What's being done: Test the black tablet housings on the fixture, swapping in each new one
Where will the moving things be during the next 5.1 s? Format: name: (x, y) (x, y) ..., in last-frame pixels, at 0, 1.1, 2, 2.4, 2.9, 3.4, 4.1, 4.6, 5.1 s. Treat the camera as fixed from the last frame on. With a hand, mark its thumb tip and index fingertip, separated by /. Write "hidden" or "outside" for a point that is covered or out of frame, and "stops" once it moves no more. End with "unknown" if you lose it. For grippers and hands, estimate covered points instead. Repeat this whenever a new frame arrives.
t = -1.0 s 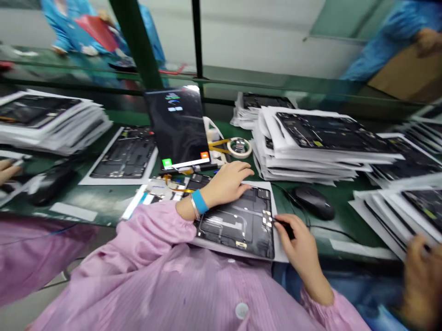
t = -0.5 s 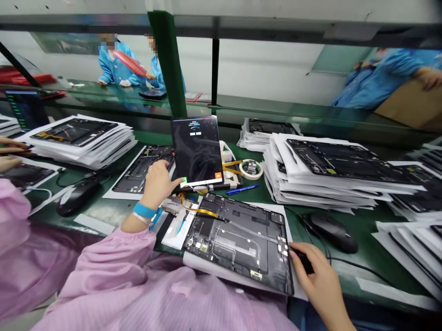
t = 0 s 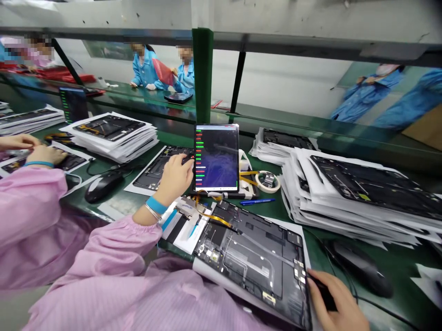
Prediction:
black tablet housing with white paper sheet: (252, 260) (248, 259) (267, 266) (239, 260) (241, 258) (246, 261) (251, 260) stops
black cable with plug: (320, 290) (324, 300) (342, 318) (342, 318) (342, 318) hidden hidden hidden hidden
black USB adapter cable: hidden hidden hidden outside outside (328, 298) (362, 252) outside hidden
left hand: (191, 168)/(194, 161) (284, 231)/(283, 236) (276, 233)/(274, 234) (280, 231)/(275, 232) stops
right hand: (310, 286)/(309, 275) (312, 301)/(309, 287) outside outside outside (338, 297)/(322, 276) (371, 255)/(362, 250) outside unknown

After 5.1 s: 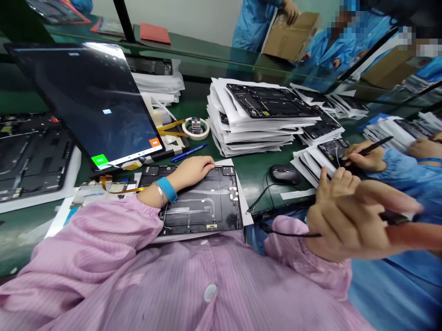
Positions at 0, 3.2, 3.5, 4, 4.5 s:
black wired mouse: (285, 175) hidden (308, 172) (278, 162) (282, 169)
black USB adapter cable: hidden (241, 195) (241, 195) (241, 195) (256, 215)

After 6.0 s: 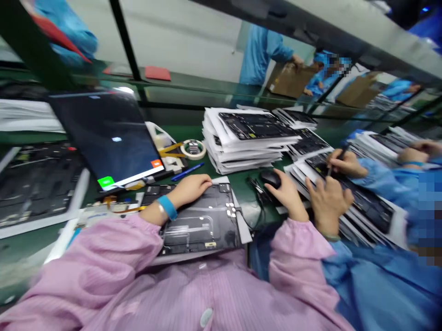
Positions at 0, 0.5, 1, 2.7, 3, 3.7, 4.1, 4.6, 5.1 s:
black wired mouse: (271, 178) (280, 178) (280, 178) (275, 178) (282, 181) (274, 180) stops
right hand: (270, 183)/(276, 172) (277, 175)/(278, 173) (265, 173)/(263, 175) (269, 179)/(282, 173) (305, 184)/(309, 179) (245, 204)/(250, 209) (248, 196)/(251, 209) (239, 207)/(238, 206) (241, 206)/(238, 206)

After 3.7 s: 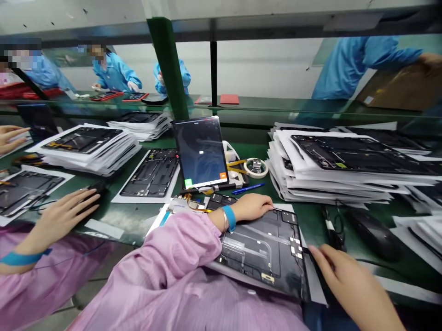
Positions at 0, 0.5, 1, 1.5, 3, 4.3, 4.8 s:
right hand: (315, 252)/(321, 262) (321, 244)/(324, 262) (306, 253)/(303, 250) (308, 252)/(303, 250) unknown

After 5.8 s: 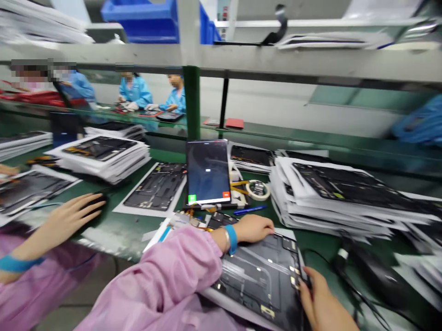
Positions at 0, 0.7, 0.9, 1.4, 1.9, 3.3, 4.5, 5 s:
black tablet housing with white paper sheet: (257, 273) (256, 275) (255, 275) (258, 278) (255, 273) (240, 263) (245, 264) (242, 268)
black wired mouse: (378, 276) (390, 280) (373, 270) (373, 273) stops
blue pen: (249, 210) (249, 210) (249, 210) (249, 210) (249, 210) (335, 275) hidden (246, 213)
black USB adapter cable: (306, 279) (311, 286) (311, 286) (311, 286) (314, 292) hidden hidden hidden
orange flex ribbon cable: hidden hidden hidden hidden hidden (212, 234) (212, 234) (229, 241)
left hand: (275, 233)/(275, 234) (275, 234)/(275, 237) (274, 233)/(275, 237) (274, 233)/(275, 236) (273, 230)/(271, 231) (196, 200)/(187, 190) (230, 278)/(235, 260) (231, 241)/(229, 241)
right hand: (304, 282)/(303, 272) (389, 278)/(394, 271) (365, 272)/(383, 261) (339, 285)/(335, 270) (315, 287)/(306, 264) (299, 255)/(303, 258) unknown

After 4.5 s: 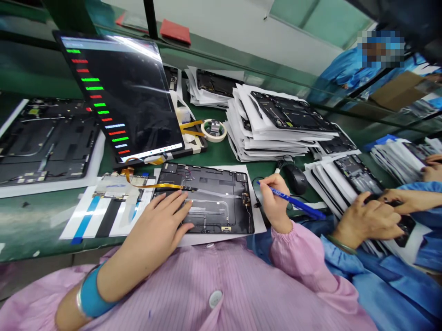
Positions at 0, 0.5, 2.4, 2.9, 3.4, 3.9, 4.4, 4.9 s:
black tablet housing with white paper sheet: (206, 200) (204, 204) outside (41, 133) (38, 143) (18, 149) stops
black tablet housing with white paper sheet: (292, 114) (292, 114) (292, 114) (292, 114) (292, 114) (294, 114) (303, 111) (272, 179)
orange flex ribbon cable: (166, 186) (188, 187) (165, 168) (165, 168) (165, 168) hidden hidden hidden
left hand: (192, 218)/(195, 202) (189, 187)/(187, 187) unknown

